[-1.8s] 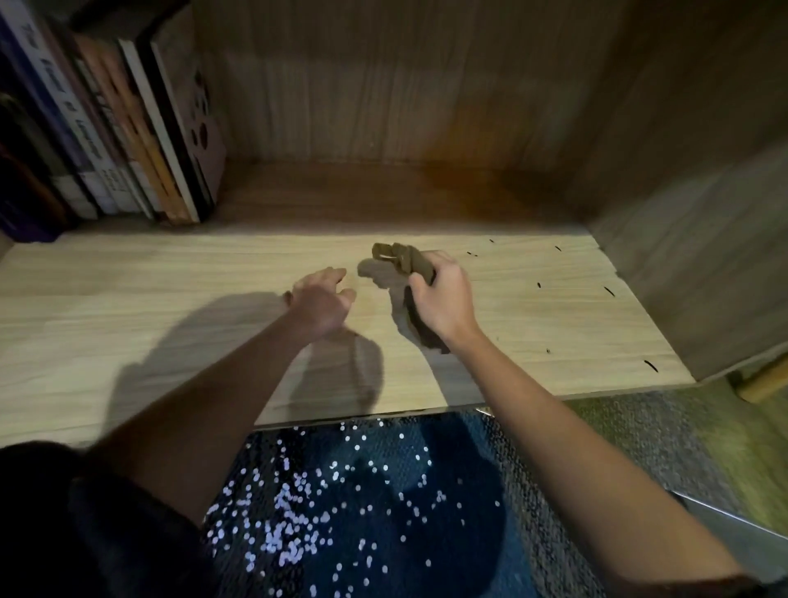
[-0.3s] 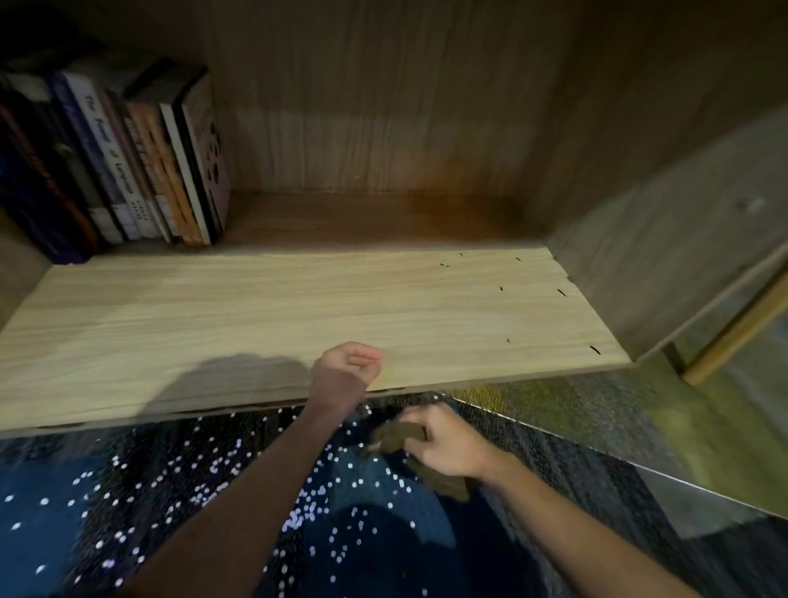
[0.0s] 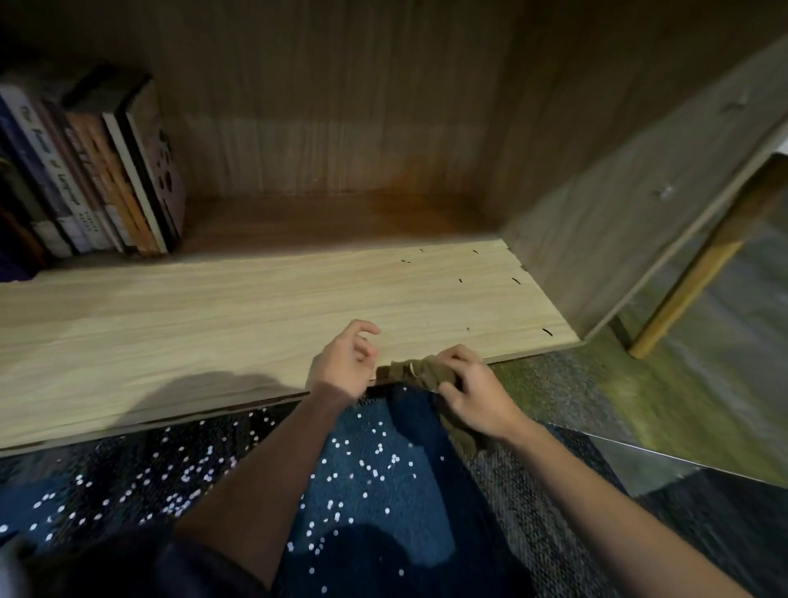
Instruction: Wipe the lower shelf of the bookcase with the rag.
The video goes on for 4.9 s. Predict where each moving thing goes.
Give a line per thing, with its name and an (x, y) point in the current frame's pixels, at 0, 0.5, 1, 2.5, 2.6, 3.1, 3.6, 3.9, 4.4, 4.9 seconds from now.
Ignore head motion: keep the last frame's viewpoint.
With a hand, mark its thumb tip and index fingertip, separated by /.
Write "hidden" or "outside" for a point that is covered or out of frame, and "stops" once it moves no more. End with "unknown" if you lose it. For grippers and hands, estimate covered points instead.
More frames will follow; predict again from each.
olive-brown rag: (427, 379) (492, 317) (441, 336) (520, 328) (541, 319) (543, 326) (511, 341) (477, 357) (520, 285) (513, 279)
left hand: (372, 359)/(385, 342) (401, 347)/(394, 314) (380, 344)/(379, 318) (471, 349)/(484, 331) (490, 347)/(492, 324) (497, 366)/(489, 314) (494, 363)/(493, 318) (483, 320)/(483, 318) (472, 314)/(428, 277) (481, 329)/(437, 292)
right hand: (440, 381)/(425, 368) (496, 321)/(493, 311) (460, 347)/(441, 326) (536, 341)/(529, 319) (555, 329)/(550, 311) (558, 347)/(553, 325) (535, 363)/(521, 340) (501, 372)/(484, 352) (520, 295)/(535, 283) (527, 287)/(522, 276)

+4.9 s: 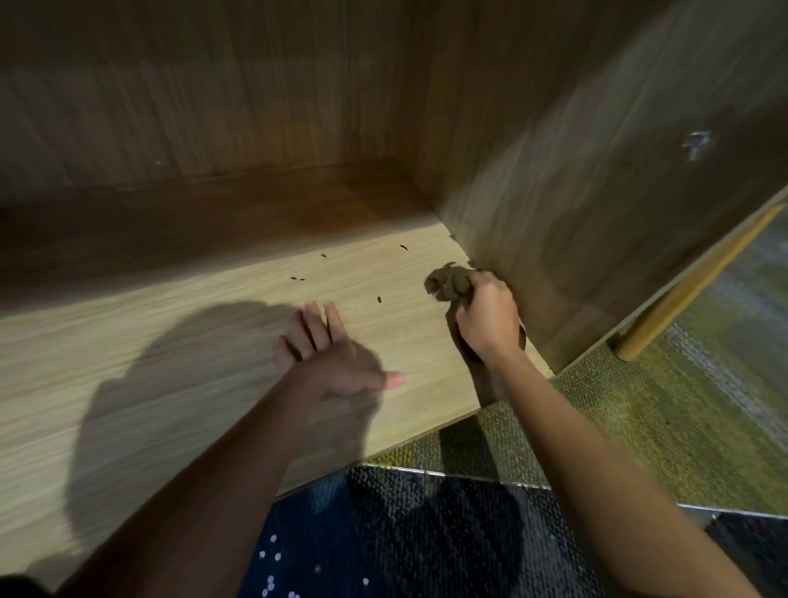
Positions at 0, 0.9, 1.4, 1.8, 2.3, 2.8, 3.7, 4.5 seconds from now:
olive-brown rag: (454, 285) (386, 295) (363, 327) (407, 263) (353, 249) (327, 259) (290, 451) (348, 556)
left hand: (405, 381)/(346, 319) (391, 391)/(328, 301) (351, 338)/(300, 276) (315, 320)/(243, 272) (327, 335)/(244, 272) (315, 341)/(250, 274) (251, 423)/(274, 390) (224, 551)/(229, 522)
right hand: (474, 297)/(467, 279) (408, 304)/(388, 281) (368, 337)/(348, 319) (416, 271)/(419, 263) (357, 252)/(366, 244) (336, 261)/(331, 249) (302, 457)/(271, 441) (357, 563)/(328, 561)

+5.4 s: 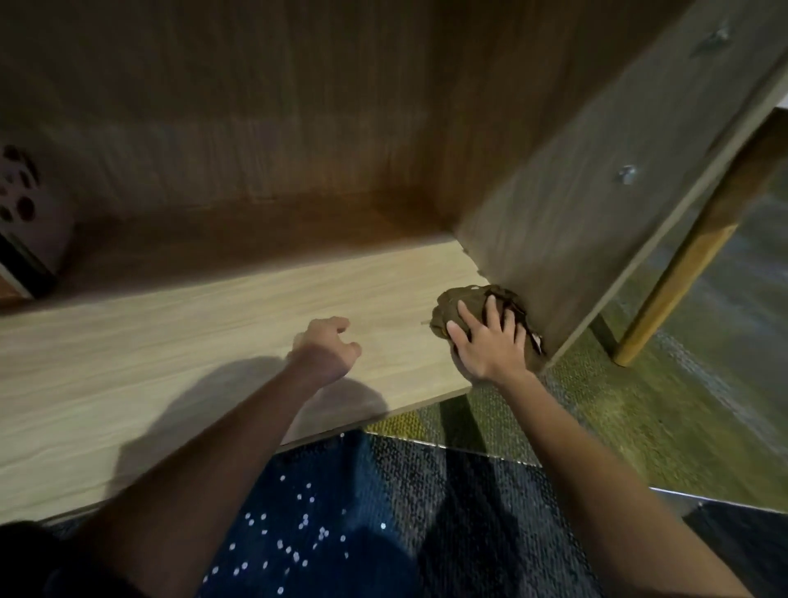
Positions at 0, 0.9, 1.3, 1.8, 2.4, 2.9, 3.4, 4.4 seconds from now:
olive-brown rag: (475, 311) (407, 241) (305, 271) (301, 397) (287, 403) (261, 519) (208, 542) (208, 453)
left hand: (359, 344)/(347, 320) (357, 279)/(314, 267) (236, 299)/(232, 283) (249, 386)/(274, 368) (211, 431)/(229, 413) (240, 480)/(244, 471) (211, 487)/(218, 466) (162, 414)/(157, 385)
right hand: (453, 320)/(461, 301) (374, 241)/(380, 231) (272, 285)/(269, 275) (255, 445)/(260, 429) (267, 424)/(273, 394) (236, 524)/(229, 498) (243, 499)/(248, 458) (230, 424)/(243, 419)

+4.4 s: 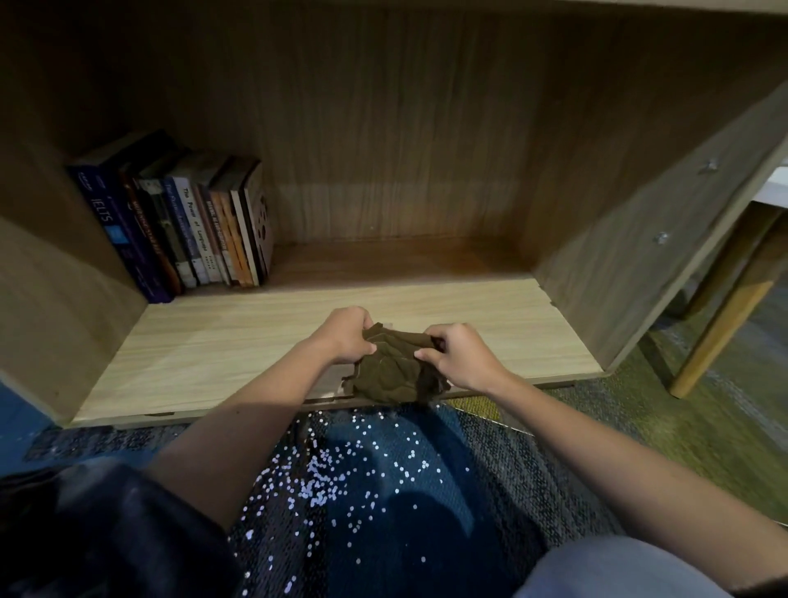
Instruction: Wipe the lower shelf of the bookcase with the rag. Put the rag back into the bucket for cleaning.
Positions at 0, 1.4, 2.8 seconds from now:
olive-brown rag: (395, 366) hidden outside

